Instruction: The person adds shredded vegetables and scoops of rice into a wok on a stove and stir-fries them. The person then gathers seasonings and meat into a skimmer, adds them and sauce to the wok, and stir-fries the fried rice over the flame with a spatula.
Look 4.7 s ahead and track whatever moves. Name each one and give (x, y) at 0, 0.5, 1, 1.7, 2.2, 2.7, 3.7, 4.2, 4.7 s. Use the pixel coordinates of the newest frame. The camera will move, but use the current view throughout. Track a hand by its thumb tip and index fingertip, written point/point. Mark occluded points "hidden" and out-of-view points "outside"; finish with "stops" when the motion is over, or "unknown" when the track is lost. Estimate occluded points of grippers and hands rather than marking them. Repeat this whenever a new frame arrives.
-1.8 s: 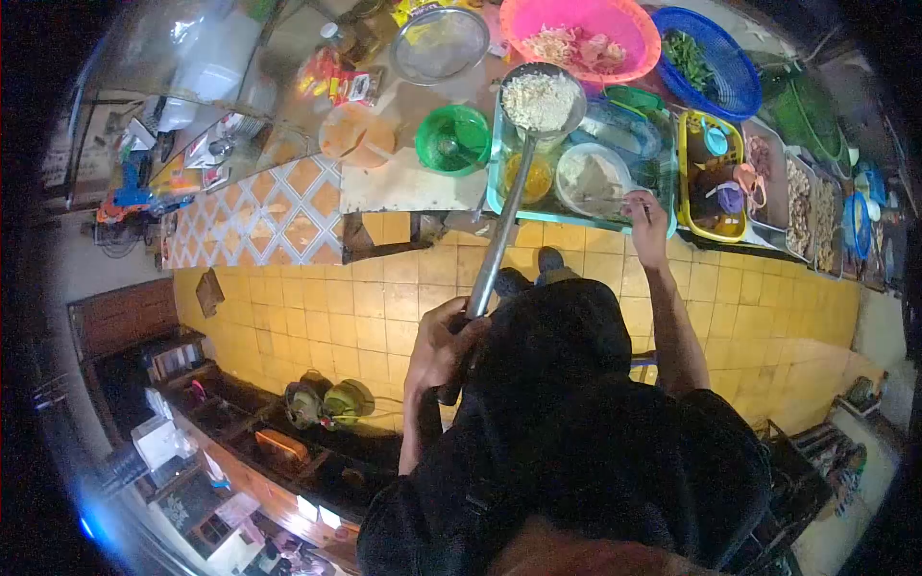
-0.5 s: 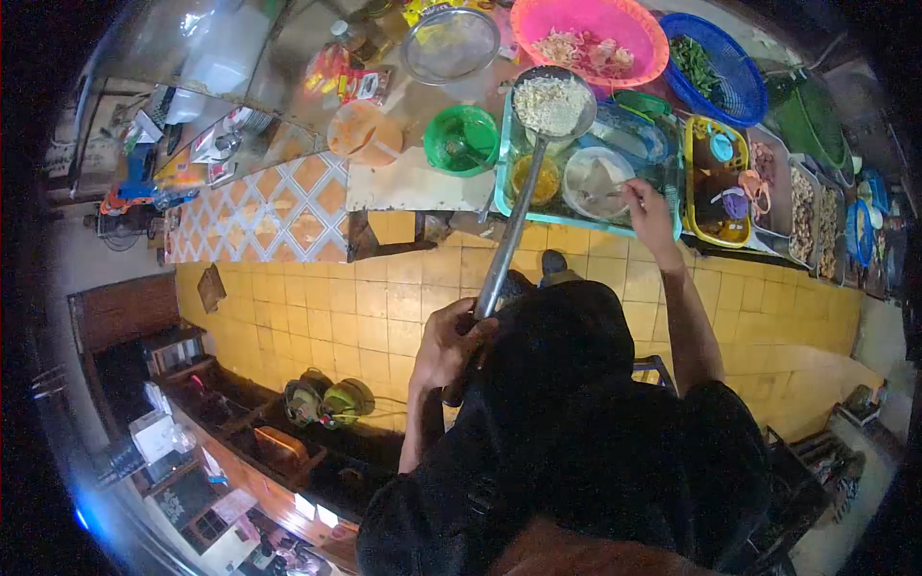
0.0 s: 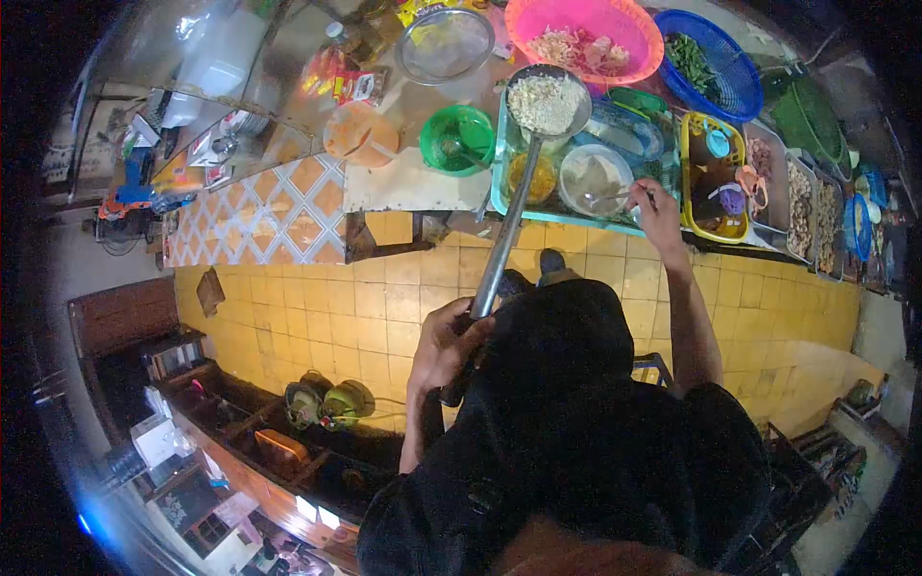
long-handled metal ladle: (516, 213) (516, 211) (551, 199) (580, 223) (575, 229) (604, 221) (604, 214) (563, 241) (537, 278)
dark sauce bottle with purple cap: (730, 203) (730, 203) (727, 198) (734, 122) (734, 127) (720, 173) (728, 202) stops
sauce bottle with peach cap: (745, 179) (745, 179) (745, 179) (745, 179) (745, 179) (745, 179) (747, 112) (680, 135) (676, 146)
left hand: (489, 324)/(488, 324) (485, 326)/(483, 328) (505, 314)/(501, 311) (525, 321)/(511, 323) (522, 325)/(506, 330) (537, 319)/(524, 323) (546, 314)/(529, 312) (524, 337)/(519, 327) (502, 363)/(499, 357)
right hand: (637, 188)/(635, 187) (649, 149)/(652, 144) (705, 185)/(735, 190) (695, 119)/(678, 94) (691, 128)/(678, 105) (703, 185)/(735, 152) (747, 143)/(759, 95) (694, 155)/(660, 121) (690, 171)/(663, 138)

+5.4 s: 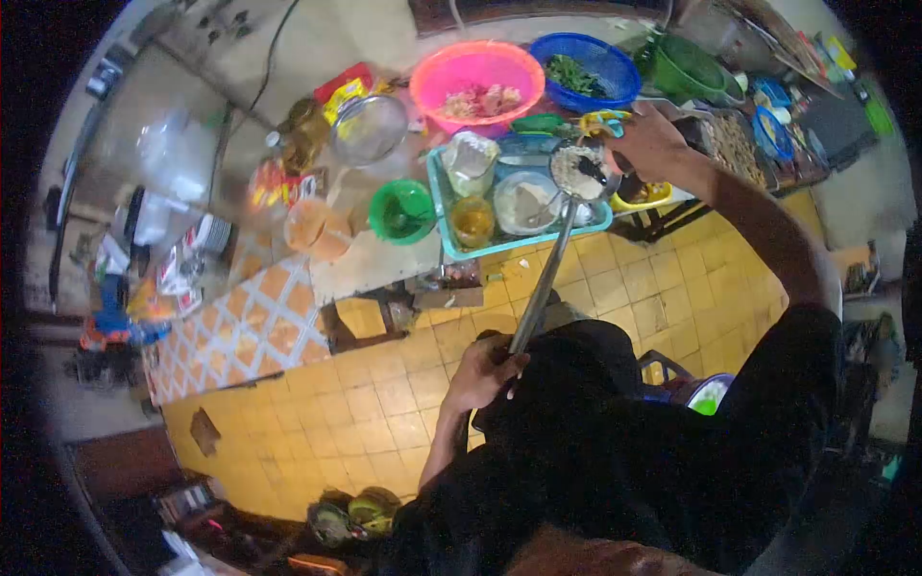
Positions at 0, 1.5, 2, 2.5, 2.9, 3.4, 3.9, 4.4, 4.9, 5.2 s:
long-handled metal ladle: (556, 259) (685, 136) (708, 147) (707, 146) (708, 151) (714, 151) (708, 150) stops
sauce bottle with peach cap: (631, 150) (649, 139) stops
left hand: (527, 358)/(524, 358) (693, 188)/(689, 191) (712, 193)/(708, 197) (710, 191)/(706, 193) (713, 192)/(707, 196) (718, 190)/(713, 194) (714, 191)/(709, 197) stops
right hand: (641, 162)/(616, 140) (697, 146)/(693, 136) (689, 155)/(685, 148) (709, 149)/(704, 149) (704, 162)/(699, 159) (724, 119)/(719, 116) (703, 156)/(698, 146) (703, 159)/(699, 155) (721, 123)/(713, 111) (709, 144)/(704, 131)

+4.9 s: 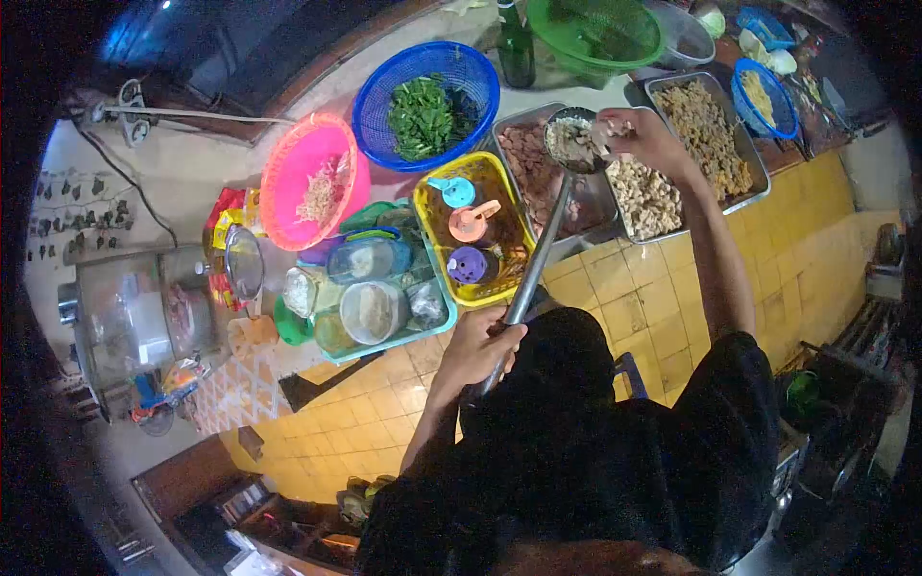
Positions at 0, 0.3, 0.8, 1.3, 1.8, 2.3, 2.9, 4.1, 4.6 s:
long-handled metal ladle: (547, 240) (541, 240) (540, 242) (542, 244) (556, 255) (498, 292) (384, 549) hidden hidden
left hand: (524, 332)/(519, 335) (519, 331)/(514, 336) (517, 334)/(513, 339) (520, 340)/(516, 340) (530, 349)/(524, 355) (469, 421)/(472, 412) (436, 568)/(437, 559) (441, 518)/(445, 512) (263, 344)/(274, 336)
right hand: (624, 140)/(608, 122) (630, 157)/(621, 137) (616, 171)/(612, 167) (628, 177)/(631, 170) (616, 132)/(613, 125) (645, 175)/(651, 161) (347, 440)/(339, 431) (304, 386)/(298, 378) (243, 329)/(242, 319)

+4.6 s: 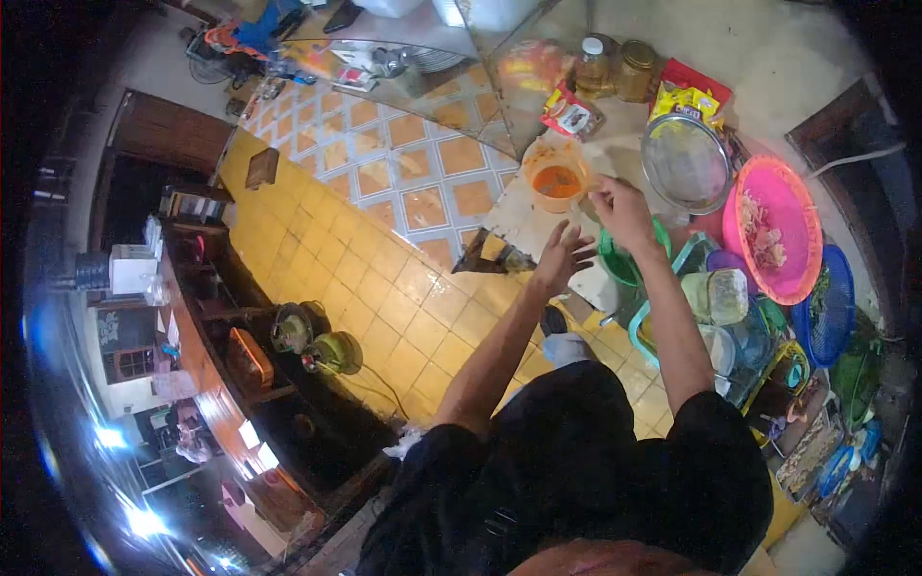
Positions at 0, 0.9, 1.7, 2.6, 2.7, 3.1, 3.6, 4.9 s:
plastic jug of orange sauce: (556, 174) (475, 304) (458, 563) outside outside outside outside outside
metal sauce spoon: hidden hidden (449, 568) outside outside outside outside outside
left hand: (576, 229)/(569, 223) (464, 340)/(475, 330) outside/(474, 574) outside outside outside outside outside
right hand: (595, 194)/(598, 180) (483, 287)/(479, 279) (441, 569)/(443, 565) outside outside outside outside outside

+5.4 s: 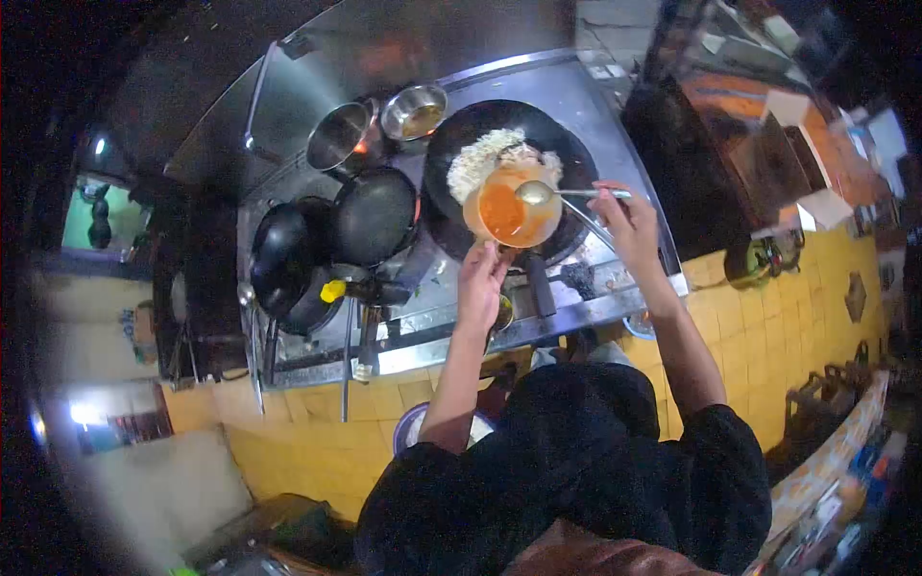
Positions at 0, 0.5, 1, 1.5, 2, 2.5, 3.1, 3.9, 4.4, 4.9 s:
long-handled metal ladle: (591, 225) (591, 225) (591, 225) (591, 225) (591, 225) (578, 222) (555, 194) (576, 199) (548, 203) (573, 230)
plastic jug of orange sauce: (513, 209) (754, 327) (772, 514) outside hidden hidden hidden hidden hidden hidden
metal sauce spoon: (563, 192) (766, 351) (761, 531) hidden hidden hidden hidden hidden hidden hidden
black wok of fried rice: (504, 163) (504, 163) (504, 163) (504, 163) (504, 163) (504, 163) (504, 163) (488, 167) (492, 165) (505, 194)
left hand: (487, 246)/(492, 251) (715, 343)/(718, 343) (764, 517)/(773, 501) (749, 504)/(752, 487) (712, 435)/(704, 419) (554, 388)/(548, 378) (522, 362)/(521, 357) (547, 298)/(528, 303) (554, 279)/(552, 278) (574, 286)/(577, 295)
right hand: (603, 193)/(596, 185) (765, 366)/(759, 358) (757, 537)/(754, 533) outside (744, 467)/(747, 462) (621, 284)/(620, 280) (598, 280)/(598, 250) (650, 252)/(643, 229) (606, 254)/(602, 241) (662, 289)/(646, 262)

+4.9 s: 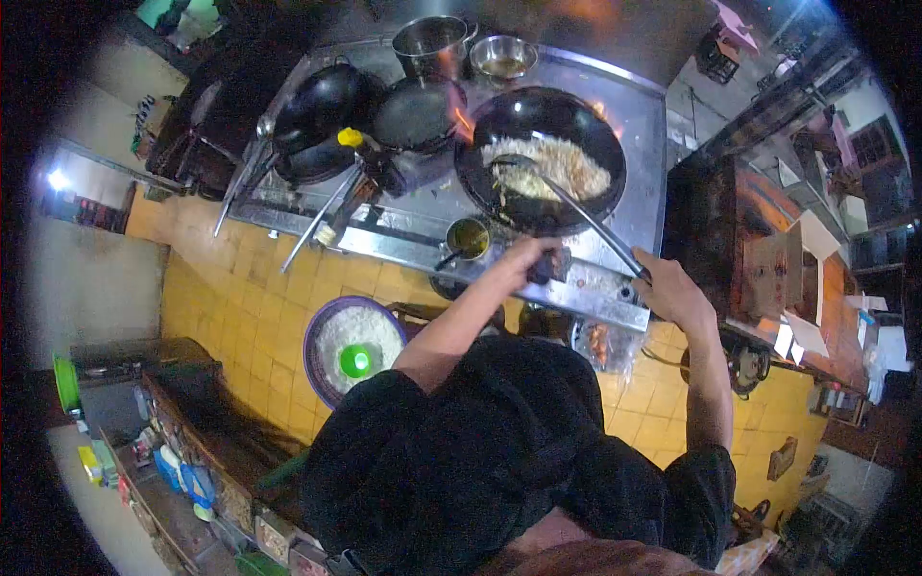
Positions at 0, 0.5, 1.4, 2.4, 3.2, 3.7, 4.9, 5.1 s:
long-handled metal ladle: (583, 213) (588, 225) (606, 198) (590, 171) (596, 224) (594, 226) (584, 164) (617, 174)
black wok of fried rice: (542, 158) (545, 155) (543, 162) (548, 135) (542, 157) (543, 167) (550, 137) (546, 139)
left hand: (564, 242)/(563, 251) (556, 258)/(554, 272) (568, 274)/(564, 283) (547, 235)/(544, 239) (570, 264)/(568, 275) (580, 286)/(577, 298) (545, 232)/(541, 233) (542, 232)/(540, 232)
right hand: (641, 281)/(637, 253) (629, 298)/(628, 269) (642, 280)/(644, 248) (623, 247)/(627, 222) (634, 285)/(636, 259) (626, 294)/(628, 264) (613, 237)/(616, 210) (605, 245)/(612, 231)

